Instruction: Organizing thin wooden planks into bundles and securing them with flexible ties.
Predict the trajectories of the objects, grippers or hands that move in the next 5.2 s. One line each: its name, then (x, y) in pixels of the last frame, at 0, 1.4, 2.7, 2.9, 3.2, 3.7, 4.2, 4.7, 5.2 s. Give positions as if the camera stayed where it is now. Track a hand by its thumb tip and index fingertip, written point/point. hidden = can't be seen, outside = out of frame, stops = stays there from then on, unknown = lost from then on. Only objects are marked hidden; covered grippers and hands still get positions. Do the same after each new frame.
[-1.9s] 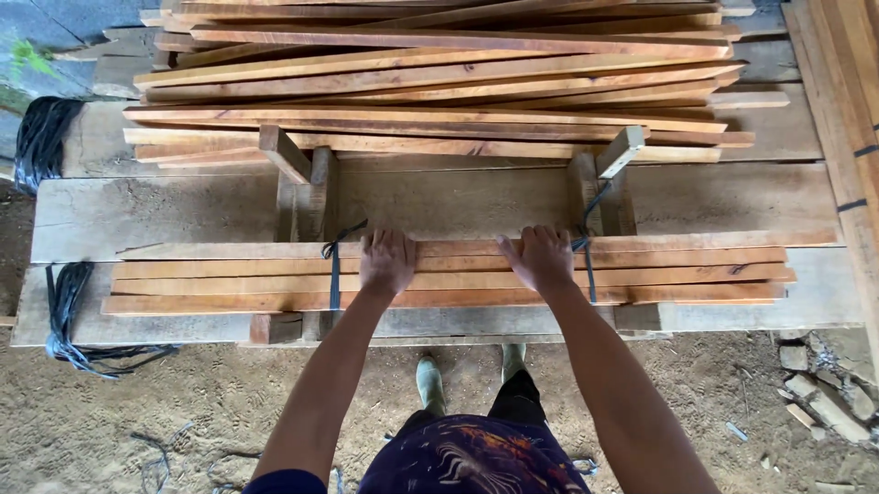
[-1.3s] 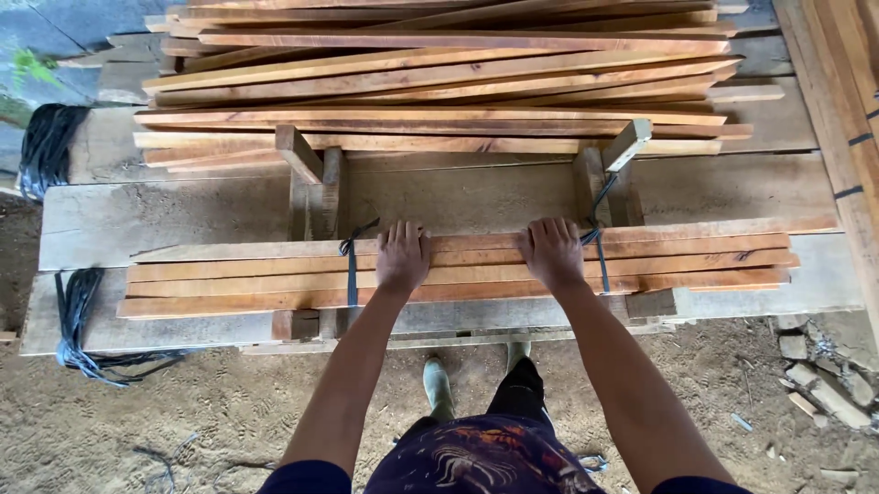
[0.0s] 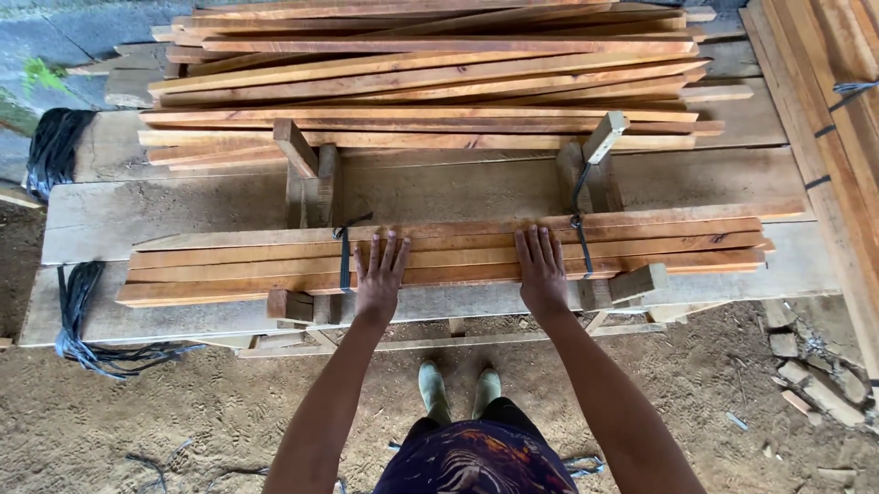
tied bundle of thin wooden planks: (460, 255) (469, 215) (467, 212) (471, 214) (472, 213) (469, 219) (478, 216) (484, 216) (489, 216)
left hand: (385, 283)/(408, 238) (377, 235)/(382, 203) (413, 220)/(387, 199) (414, 221)/(389, 199) (417, 232)/(392, 202) (508, 233)/(500, 199) (514, 229)/(503, 197) (602, 229)/(602, 190) (607, 224)/(603, 186)
right hand: (530, 268)/(517, 229) (550, 222)/(543, 194) (529, 214)/(547, 194) (530, 217)/(546, 193) (524, 221)/(553, 194) (605, 231)/(607, 186) (665, 220)/(663, 192) (667, 219)/(670, 191) (675, 223)/(682, 181)

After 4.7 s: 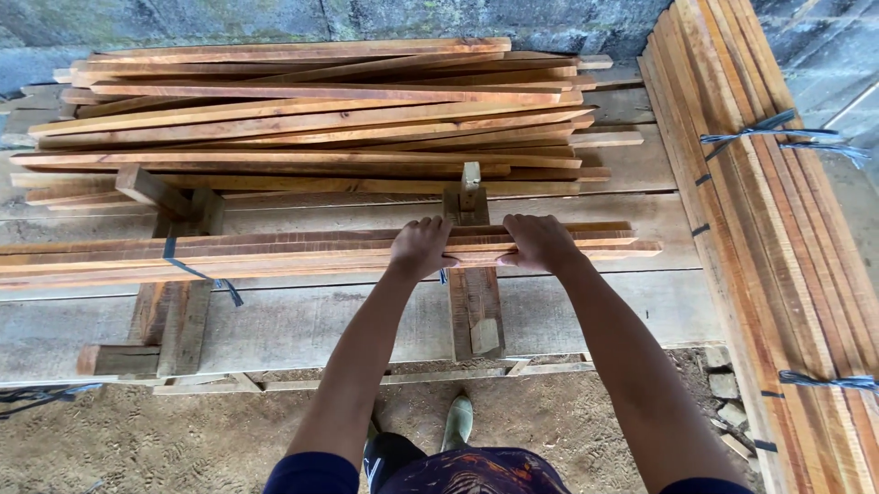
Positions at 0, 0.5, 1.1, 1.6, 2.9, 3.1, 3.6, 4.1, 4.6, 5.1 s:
tied bundle of thin wooden planks: (313, 252) (313, 253) (312, 254) (307, 251) (307, 256) (309, 254) (302, 253) (277, 254) (230, 265) (199, 267)
left hand: (448, 267)/(442, 228) (448, 263)/(442, 225) (450, 267)/(443, 227) (413, 266)/(411, 229) (264, 266)/(261, 237) (268, 263)/(265, 237) (266, 268)/(266, 235) (111, 274)/(97, 223) (80, 284)/(58, 247) (12, 257)/(6, 246)
right hand: (506, 260)/(512, 231) (517, 263)/(510, 223) (499, 263)/(510, 233) (497, 265)/(508, 232) (305, 270)/(306, 237) (301, 266)/(306, 237) (298, 267)/(304, 238) (240, 271)/(270, 237) (140, 282)/(146, 244) (124, 283)/(139, 249)

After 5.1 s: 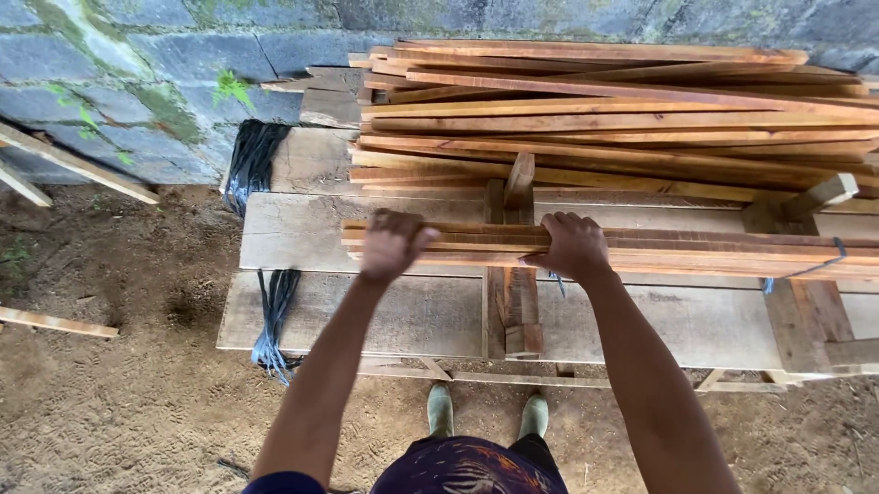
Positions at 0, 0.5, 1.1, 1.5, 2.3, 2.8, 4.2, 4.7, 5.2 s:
tied bundle of thin wooden planks: (680, 252) (690, 260) (693, 259) (689, 255) (697, 257) (698, 256) (671, 249) (676, 275) (687, 263)
left hand: (435, 231)/(424, 220) (334, 223)/(349, 217) (324, 227)/(336, 232) (337, 220)/(346, 224) (469, 223)/(459, 230) (478, 218)/(465, 235) (602, 265)/(595, 237) (603, 291)/(598, 263) (620, 280)/(638, 230)
right hand: (525, 263)/(548, 230) (464, 269)/(474, 229) (460, 265)/(464, 227) (459, 262)/(465, 226) (470, 257)/(478, 226) (625, 269)/(636, 232) (734, 268)/(745, 239) (738, 293)/(751, 268) (739, 265)/(768, 233)

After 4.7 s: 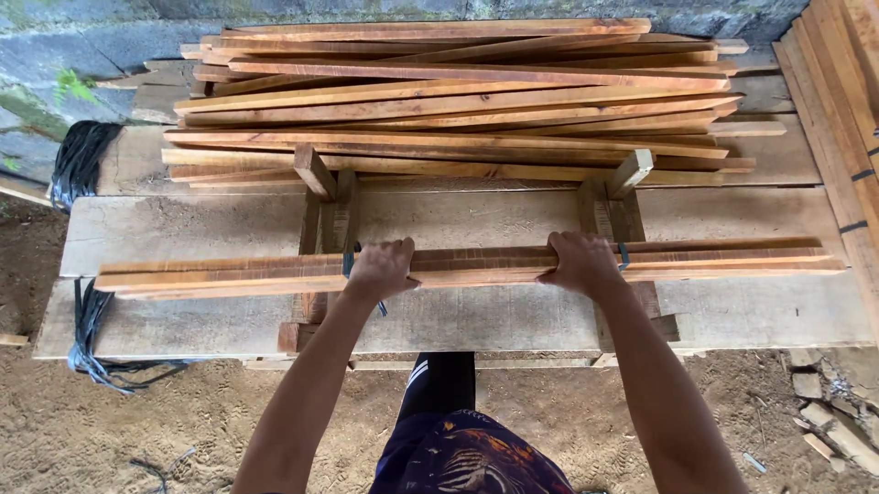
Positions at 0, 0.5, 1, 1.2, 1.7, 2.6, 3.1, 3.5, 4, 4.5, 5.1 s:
tied bundle of thin wooden planks: (481, 266) (477, 255) (478, 233) (478, 239) (472, 237) (463, 235) (468, 234) (468, 230) (481, 210) (479, 197) (484, 198)
left hand: (410, 286)/(401, 258) (415, 274)/(427, 224) (409, 237)/(407, 208) (431, 232)/(428, 206) (458, 240)/(460, 207) (387, 237)/(380, 207) (388, 253)/(408, 218) (385, 255)/(408, 212) (380, 221)/(386, 200) (407, 219)/(415, 163) (425, 195)/(436, 173)
right hand: (542, 281)/(557, 255) (529, 254)/(552, 220) (523, 231)/(540, 202) (500, 228)/(516, 205) (463, 236)/(465, 206) (517, 261)/(539, 210) (554, 254)/(536, 213) (556, 245)/(534, 203) (570, 217)/(560, 195) (541, 211)/(551, 162) (500, 213)/(504, 177)

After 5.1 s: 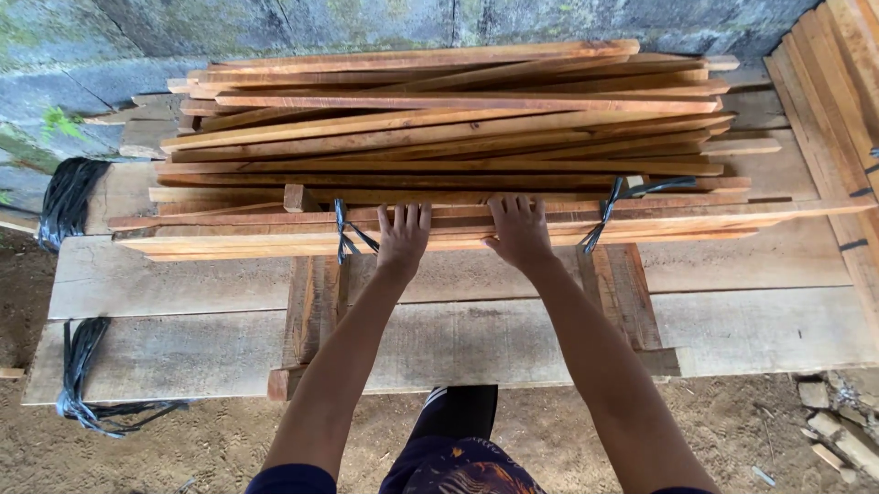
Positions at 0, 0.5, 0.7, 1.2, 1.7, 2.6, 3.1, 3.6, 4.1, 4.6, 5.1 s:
tied bundle of thin wooden planks: (474, 226) (473, 224) (471, 226) (473, 220) (480, 225) (475, 272) (469, 261) (467, 264) (459, 265) (464, 275) (513, 231)
left hand: (413, 225)/(423, 203) (412, 224)/(422, 203) (410, 227)/(420, 206) (420, 208)/(424, 200) (419, 230)/(436, 201) (423, 273)/(429, 244) (419, 280)/(430, 244) (443, 316)/(443, 312) (396, 290)/(396, 300) (390, 291)/(388, 299) (412, 244)/(407, 230)
right hand: (491, 241)/(494, 205) (502, 241)/(496, 206) (501, 242)/(496, 209) (504, 236)/(498, 203) (503, 238)/(503, 213) (505, 282)/(512, 239) (499, 269)/(510, 237) (503, 231)/(509, 228) (489, 232)/(513, 252) (490, 255)/(532, 263) (574, 211)/(622, 216)

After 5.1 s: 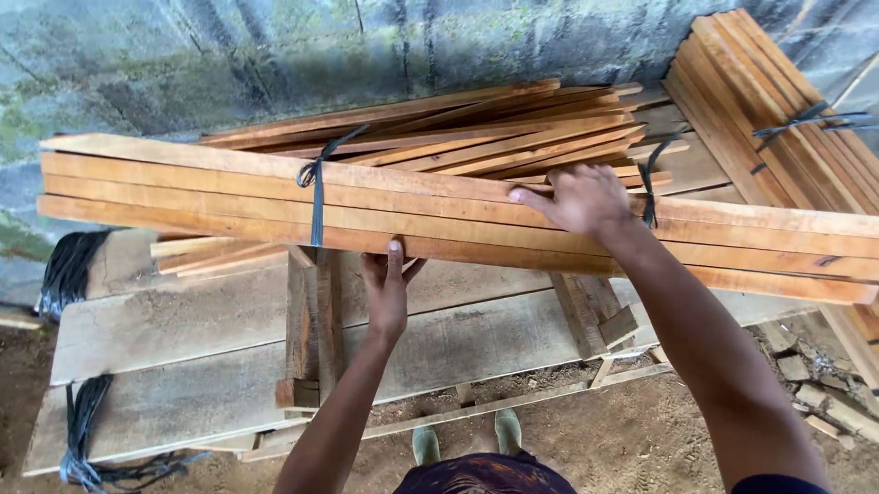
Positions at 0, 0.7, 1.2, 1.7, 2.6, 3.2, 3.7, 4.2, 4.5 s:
tied bundle of thin wooden planks: (474, 222) (629, 245) (764, 227) (855, 213) outside outside (872, 207) outside outside
left hand: (394, 247)/(387, 240) (538, 237)/(527, 232) (680, 198)/(654, 192) (780, 170)/(748, 171) outside/(854, 147) (876, 138)/(824, 152) (838, 179)/(800, 141) (849, 170)/(801, 145) (835, 170)/(796, 149)
right hand: (517, 196)/(556, 198) (695, 238)/(723, 266) (839, 225)/(857, 264) outside outside outside outside outside outside

